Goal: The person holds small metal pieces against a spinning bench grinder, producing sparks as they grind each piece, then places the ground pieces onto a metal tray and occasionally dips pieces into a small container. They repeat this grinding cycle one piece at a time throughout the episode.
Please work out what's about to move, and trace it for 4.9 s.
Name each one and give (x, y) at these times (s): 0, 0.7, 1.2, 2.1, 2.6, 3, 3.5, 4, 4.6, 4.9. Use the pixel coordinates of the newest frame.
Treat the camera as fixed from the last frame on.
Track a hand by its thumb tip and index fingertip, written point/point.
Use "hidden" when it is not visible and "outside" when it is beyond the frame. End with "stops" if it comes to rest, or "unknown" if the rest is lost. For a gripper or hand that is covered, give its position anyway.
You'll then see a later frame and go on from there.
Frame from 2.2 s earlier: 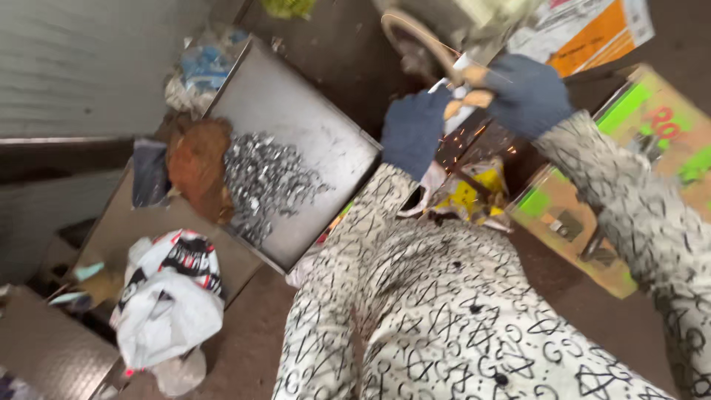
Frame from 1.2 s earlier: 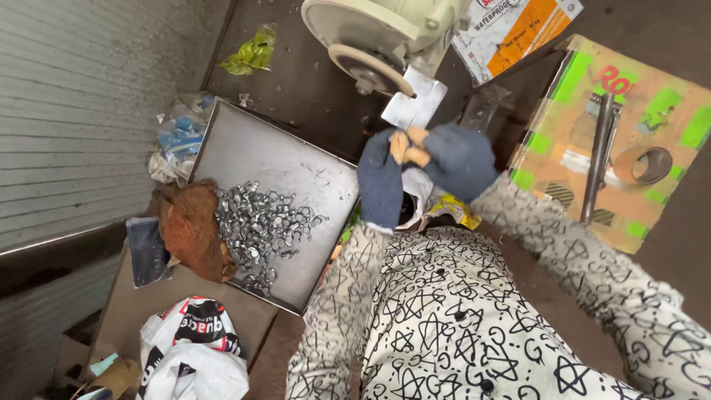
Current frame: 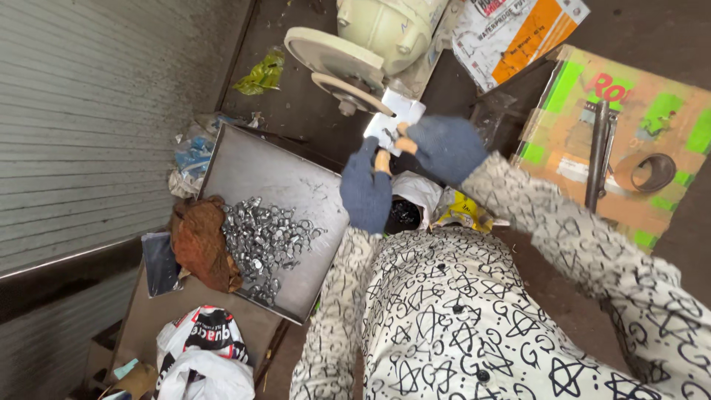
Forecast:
brown rag: (203, 242) (203, 242) (203, 242) (203, 242) (219, 230) (235, 298) (220, 249) (219, 250) (208, 249) (223, 257)
pile of small metal pieces: (264, 241) (264, 241) (264, 241) (250, 225) (283, 231) (291, 210) stops
small metal piece: (391, 136) (396, 118) hidden hidden hidden hidden hidden hidden hidden hidden
left hand: (380, 155)/(370, 135) (380, 134)/(390, 121) (412, 157)/(396, 127) (251, 236)/(222, 255) (260, 240)/(237, 251) (289, 296)/(274, 302) (265, 275)/(241, 277) (275, 247)/(245, 266) (227, 243)/(218, 242) (257, 247)/(248, 248)
right hand: (401, 147)/(403, 132) (401, 133)/(409, 119) (416, 123)/(418, 101) (267, 207)/(275, 202) (236, 215)/(229, 213) (248, 284)/(240, 283) (229, 239)/(235, 223) (377, 203)/(380, 199) (447, 191)/(442, 188) (427, 199)/(426, 208)

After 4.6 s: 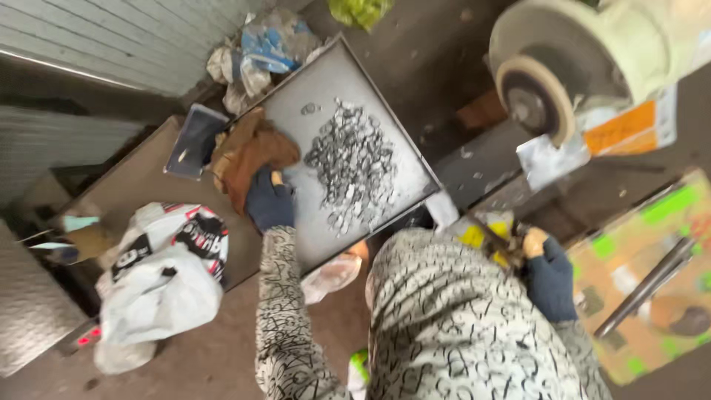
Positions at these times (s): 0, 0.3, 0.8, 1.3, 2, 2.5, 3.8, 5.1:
brown rag: (251, 156) (260, 172) (268, 175) stops
small metal piece: hidden hidden (479, 205) (549, 151) (550, 153) hidden hidden hidden
left hand: (278, 163)/(267, 155) (300, 182)/(290, 177) (463, 198)/(463, 181) (515, 156)/(525, 131) (520, 166)/(525, 152) (396, 190)/(397, 165) (518, 157)/(529, 138) (513, 152)/(516, 141)
right hand: (528, 240)/(520, 233) (503, 236)/(492, 242) (492, 225)/(502, 199) (559, 170)/(572, 153) (563, 162)/(573, 140) (472, 232)/(468, 226) (559, 161)/(557, 142) (555, 168)/(570, 152)

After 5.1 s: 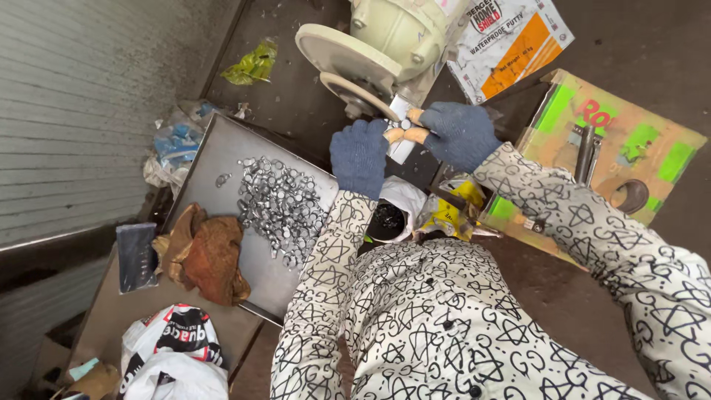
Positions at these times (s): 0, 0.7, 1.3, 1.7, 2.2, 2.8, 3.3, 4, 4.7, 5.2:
small metal piece: hidden hidden hidden hidden hidden (399, 230) (403, 255) (438, 245) hidden hidden
left hand: (384, 139)/(379, 130) (384, 209)/(368, 171) (378, 197)/(365, 181) (383, 138)/(380, 126) (385, 146)/(384, 124) (342, 221)/(339, 198) (327, 206)/(327, 183) (331, 217)/(315, 191) (324, 212)/(312, 192) (375, 204)/(373, 184)
right hand: (408, 139)/(414, 121) (422, 187)/(410, 187) (379, 213)/(376, 182) (406, 143)/(412, 124) (420, 131)/(400, 111) (435, 196)/(393, 198) (465, 218)/(392, 207) (481, 211)/(432, 207) (386, 210)/(382, 200) (397, 224)/(390, 195)

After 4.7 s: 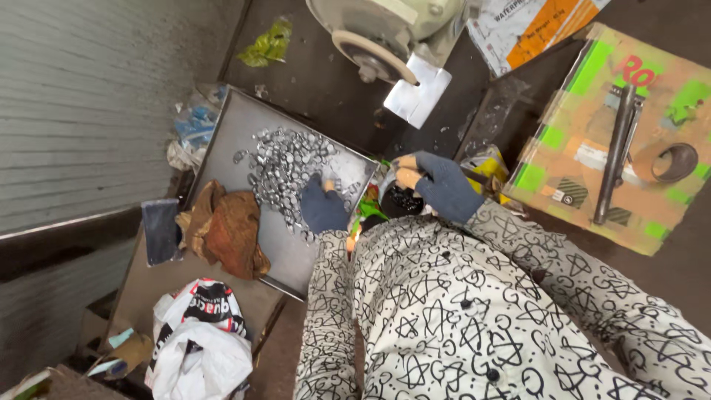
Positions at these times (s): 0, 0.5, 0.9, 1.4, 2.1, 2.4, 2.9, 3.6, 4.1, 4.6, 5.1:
small metal piece: hidden hidden hidden hidden hidden (373, 185) (424, 115) (417, 89) hidden hidden hidden
left hand: (340, 185)/(327, 164) (392, 174)/(389, 153) (406, 111)/(397, 88) (404, 110)/(400, 93) (346, 185)/(336, 168) (386, 179)/(382, 158) (410, 120)/(401, 102) (413, 106)/(404, 98) (353, 188)/(337, 179) (362, 177)/(362, 163) (405, 105)/(398, 89)
right hand: (403, 177)/(398, 168) (414, 191)/(408, 162) (424, 110)/(428, 87) (425, 95)/(424, 78) (425, 215)/(417, 195) (410, 204)/(401, 170) (424, 131)/(424, 107) (427, 92)/(426, 73) (431, 179)/(424, 176) (404, 193)/(404, 164) (425, 104)/(433, 86)

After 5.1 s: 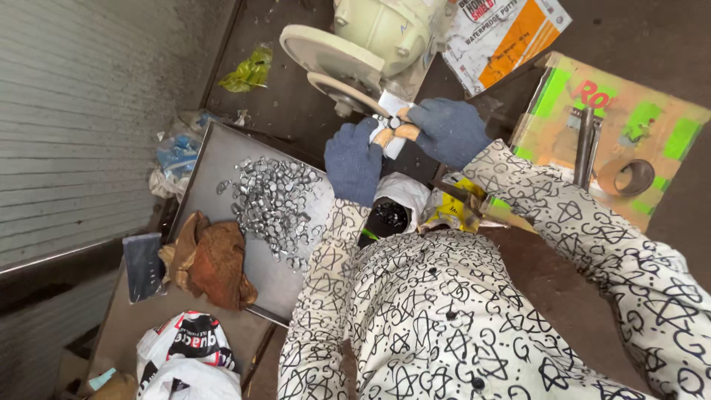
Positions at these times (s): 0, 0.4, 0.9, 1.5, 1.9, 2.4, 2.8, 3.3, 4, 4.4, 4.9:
left hand: (380, 138)/(374, 123) (379, 144)/(373, 119) (410, 219)/(396, 184) (363, 231)/(344, 200) (354, 224)/(340, 200) (351, 225)/(336, 202) (349, 228)/(335, 202) (349, 223)/(333, 200) (334, 194)/(313, 164) (322, 181)/(315, 158) (378, 145)/(368, 123)
right hand: (399, 137)/(406, 120) (411, 126)/(396, 113) (425, 181)/(415, 191) (447, 219)/(442, 226) (466, 243)/(456, 245) (501, 238)/(494, 240) (478, 225)/(471, 230) (454, 228)/(446, 233) (430, 196)/(417, 189) (406, 191)/(380, 184) (392, 144)/(401, 128)

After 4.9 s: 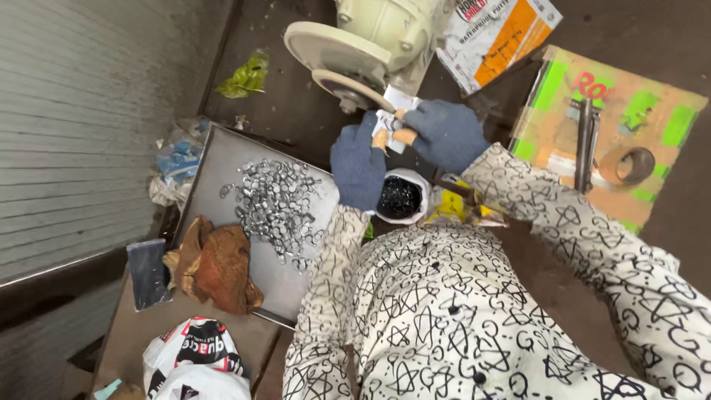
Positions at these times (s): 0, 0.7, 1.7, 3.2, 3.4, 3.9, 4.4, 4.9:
left hand: (384, 140)/(373, 118) (388, 129)/(379, 117) (373, 172)/(373, 148) (331, 172)/(327, 163) (387, 180)/(379, 154) (381, 143)/(372, 123) (387, 146)/(377, 118) (376, 180)/(362, 163)
right hand: (398, 138)/(406, 123) (407, 126)/(401, 105) (384, 188)/(383, 185) (391, 210)/(391, 183) (396, 197)/(387, 171) (405, 135)/(403, 119) (406, 126)/(399, 107) (419, 167)/(416, 179)

